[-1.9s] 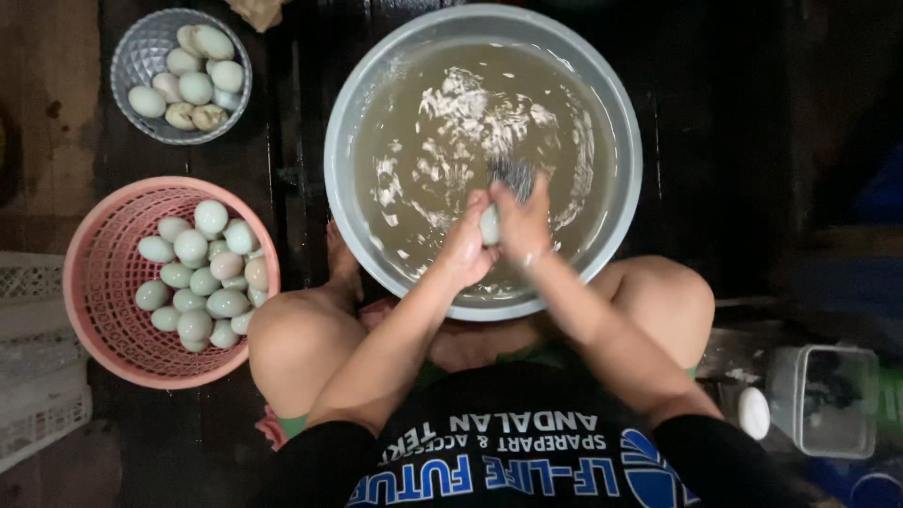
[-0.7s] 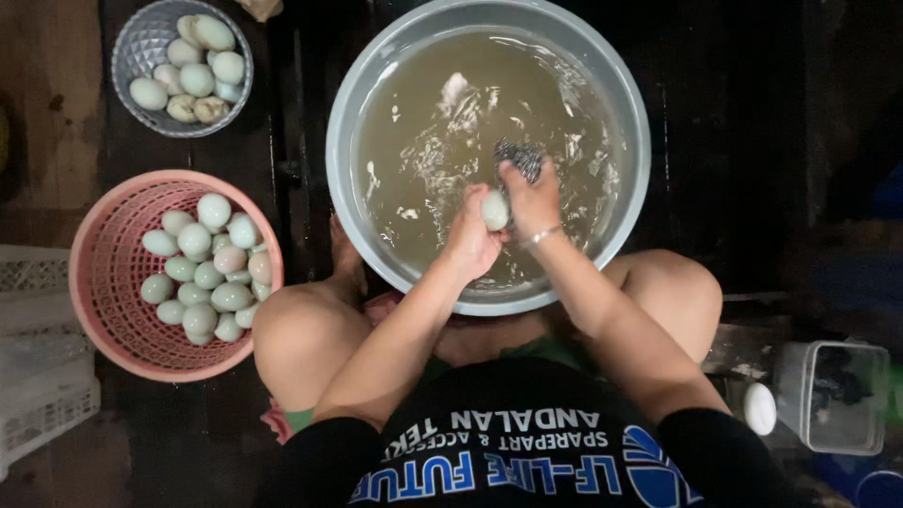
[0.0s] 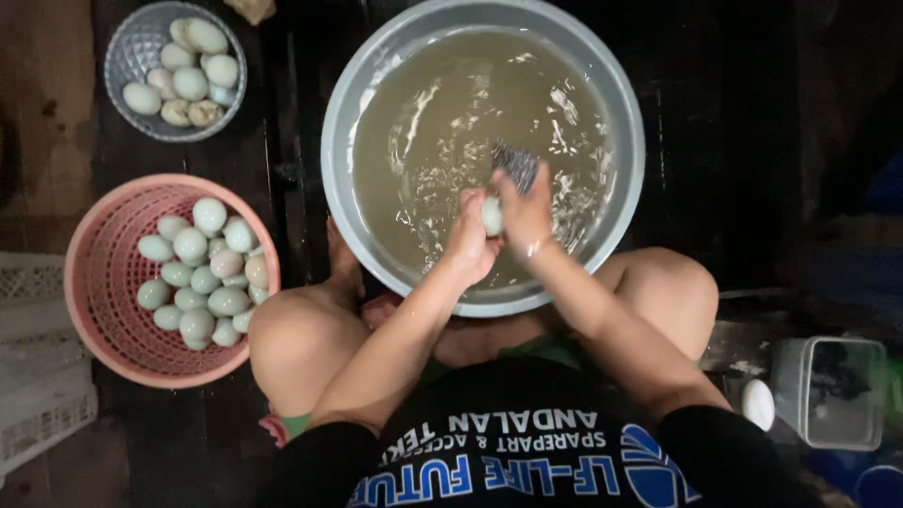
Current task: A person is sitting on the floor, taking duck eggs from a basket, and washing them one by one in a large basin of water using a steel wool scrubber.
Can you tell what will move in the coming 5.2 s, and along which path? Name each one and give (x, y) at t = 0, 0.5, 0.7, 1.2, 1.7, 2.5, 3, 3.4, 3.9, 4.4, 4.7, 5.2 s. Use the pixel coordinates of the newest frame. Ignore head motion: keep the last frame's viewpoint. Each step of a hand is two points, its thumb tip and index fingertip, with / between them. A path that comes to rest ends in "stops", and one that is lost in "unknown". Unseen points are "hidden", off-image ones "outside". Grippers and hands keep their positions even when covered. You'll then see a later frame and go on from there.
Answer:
steel wool scrubber: (516, 168) (511, 173) (505, 175) (525, 172) (506, 164) (513, 167) (516, 168) (520, 140) (492, 193) (507, 163) (513, 160) (494, 192)
left hand: (477, 192)/(488, 198) (483, 185)/(488, 195) (483, 187)/(486, 199) (475, 181)/(495, 181) (477, 185)/(485, 192) (480, 188)/(487, 195) (485, 188)/(495, 192) (478, 180)/(486, 192) (474, 192)/(484, 197) (480, 185)/(490, 191) (478, 184)/(494, 191) (467, 191)/(476, 197)
right hand: (496, 178)/(513, 174) (501, 184)/(521, 171) (504, 184)/(521, 172) (505, 187)/(529, 173) (492, 175)/(511, 163) (502, 182)/(524, 165) (496, 179)/(526, 161) (505, 161)/(534, 124) (476, 195)/(492, 168) (486, 178)/(504, 161) (491, 170)/(507, 156) (479, 193)/(502, 165)

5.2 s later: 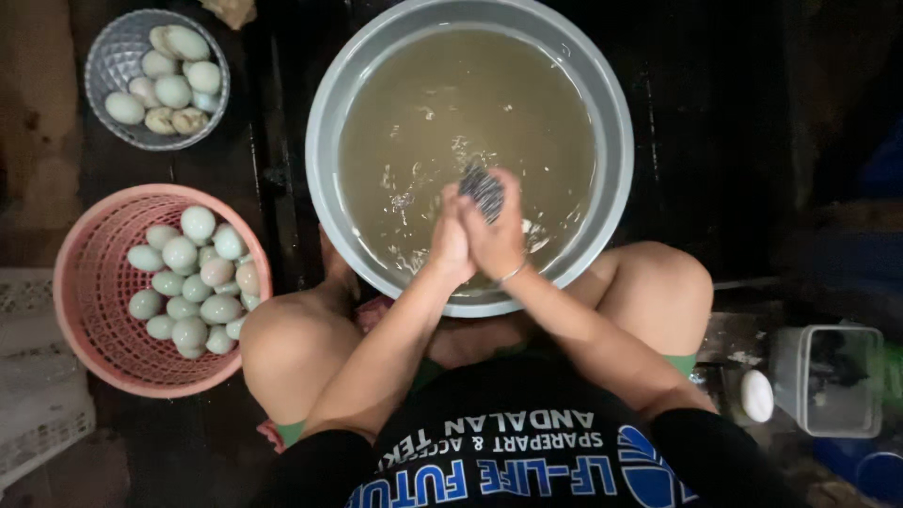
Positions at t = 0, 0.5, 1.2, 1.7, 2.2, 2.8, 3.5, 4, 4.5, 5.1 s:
steel wool scrubber: (481, 192) (497, 170) (493, 157) (493, 192) (499, 179) (497, 183) (506, 157) (487, 186) (489, 173) (498, 162)
pale blue-green duck egg: (479, 215) (475, 218) (476, 214) (466, 201) (475, 211) (475, 212) (465, 196) (470, 205) (475, 214) (476, 215)
left hand: (454, 192)/(464, 197) (463, 185)/(478, 194) (463, 185)/(476, 194) (447, 177)/(463, 185) (463, 185)/(478, 192) (463, 186)/(475, 187) (453, 175)/(461, 175) (464, 188)/(479, 185) (461, 189)/(469, 184) (468, 184)/(477, 189)
right hand: (466, 194)/(488, 164) (475, 179)/(497, 155) (481, 167)/(500, 136) (480, 188)/(501, 162) (477, 179)/(506, 164) (475, 183)/(500, 163) (493, 177)/(517, 138) (464, 191)/(487, 165) (473, 179)/(496, 155) (484, 172)/(504, 149)

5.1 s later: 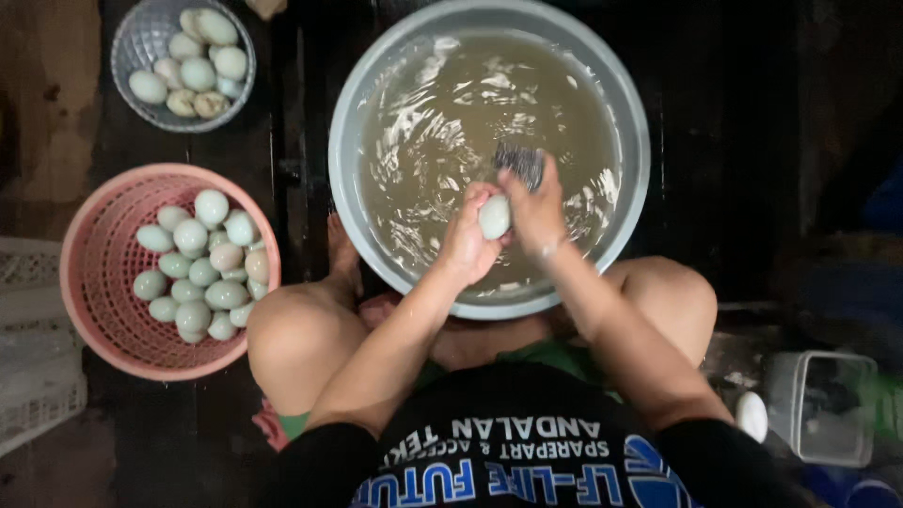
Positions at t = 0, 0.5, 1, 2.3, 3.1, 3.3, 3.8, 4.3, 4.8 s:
steel wool scrubber: (519, 165) (516, 172) (520, 151) (510, 173) (499, 188) (518, 165) (534, 178) (507, 181) (534, 173)
pale blue-green duck egg: (494, 216) (494, 214) (495, 211) (488, 212) (490, 208) (491, 207) (488, 197) (486, 209) (484, 199)
left hand: (489, 185)/(497, 191) (490, 186)/(492, 192) (487, 183)/(497, 189) (480, 187)/(486, 190) (467, 178)/(487, 181) (478, 180)/(495, 186) (481, 175)/(483, 176) (480, 176)/(493, 187) (479, 179)/(483, 187)
right hand: (504, 174)/(526, 154) (496, 181)/(527, 153) (500, 162)/(527, 140) (488, 178)/(530, 168) (499, 174)/(542, 163) (498, 172)/(536, 160) (520, 189)/(544, 164) (491, 177)/(523, 168) (510, 179)/(548, 167)

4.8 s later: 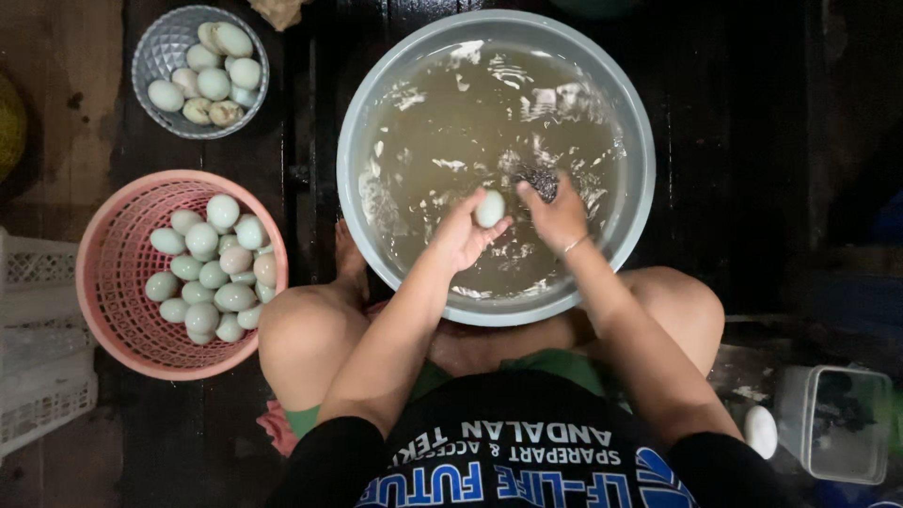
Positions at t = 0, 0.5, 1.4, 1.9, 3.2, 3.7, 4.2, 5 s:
steel wool scrubber: (538, 183) (487, 204) (514, 207) (535, 228) (529, 238) hidden hidden (532, 191)
pale blue-green duck egg: (488, 209) (481, 208) (467, 207) (400, 157) (201, 266) (221, 341) stops
left hand: (483, 189)/(488, 197) (461, 179)/(496, 196) (493, 207)/(480, 192) (444, 159)/(429, 137) (231, 260)/(210, 255) (468, 254)/(467, 246) (468, 206)/(460, 205) (447, 171)/(471, 183)
right hand: (514, 189)/(552, 177) (479, 207)/(503, 186) (506, 219)/(531, 198) (527, 247)/(550, 216) (526, 256)/(535, 228) (526, 237)/(530, 225) (507, 240)/(506, 206) (519, 201)/(535, 185)

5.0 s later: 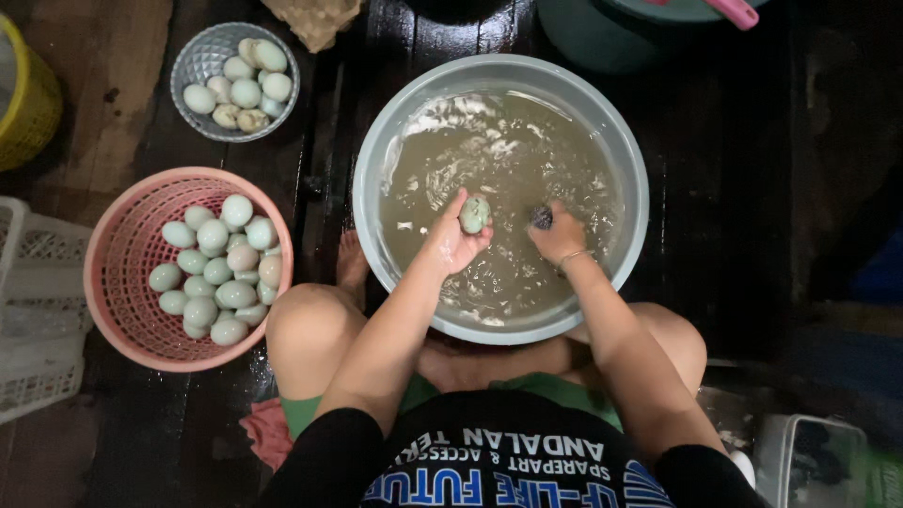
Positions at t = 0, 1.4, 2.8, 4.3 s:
steel wool scrubber: (540, 217) (538, 194) (535, 207) (554, 176)
pale blue-green duck egg: (476, 214) (512, 245) (509, 229) (525, 219)
left hand: (465, 189)/(485, 203) (509, 219)/(521, 228) (506, 204)/(521, 214) (515, 193)/(523, 197)
right hand: (528, 225)/(543, 212) (513, 204)/(548, 189) (521, 204)/(547, 199) (533, 176)/(570, 166)

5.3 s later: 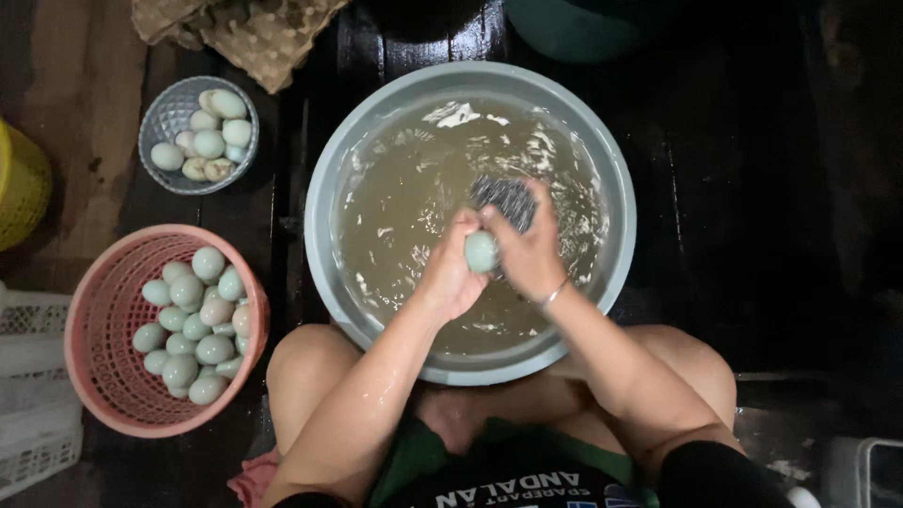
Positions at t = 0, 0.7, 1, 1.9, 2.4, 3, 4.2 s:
steel wool scrubber: (504, 202) (487, 225) (487, 226) (485, 228) (515, 193) (479, 228) (491, 230)
pale blue-green duck egg: (481, 251) (473, 262) hidden hidden (488, 255) hidden (473, 268)
left hand: (479, 216)/(484, 219) (461, 224)/(487, 228) (462, 228)/(488, 230) (469, 229)/(478, 232) (471, 226)/(492, 232) (446, 221)/(459, 225) (472, 231)/(489, 234)
right hand: (482, 213)/(515, 179) (470, 228)/(508, 197) (470, 232)/(504, 197) (473, 232)/(509, 196) (497, 204)/(526, 183) (477, 227)/(514, 200) (472, 240)/(509, 204)

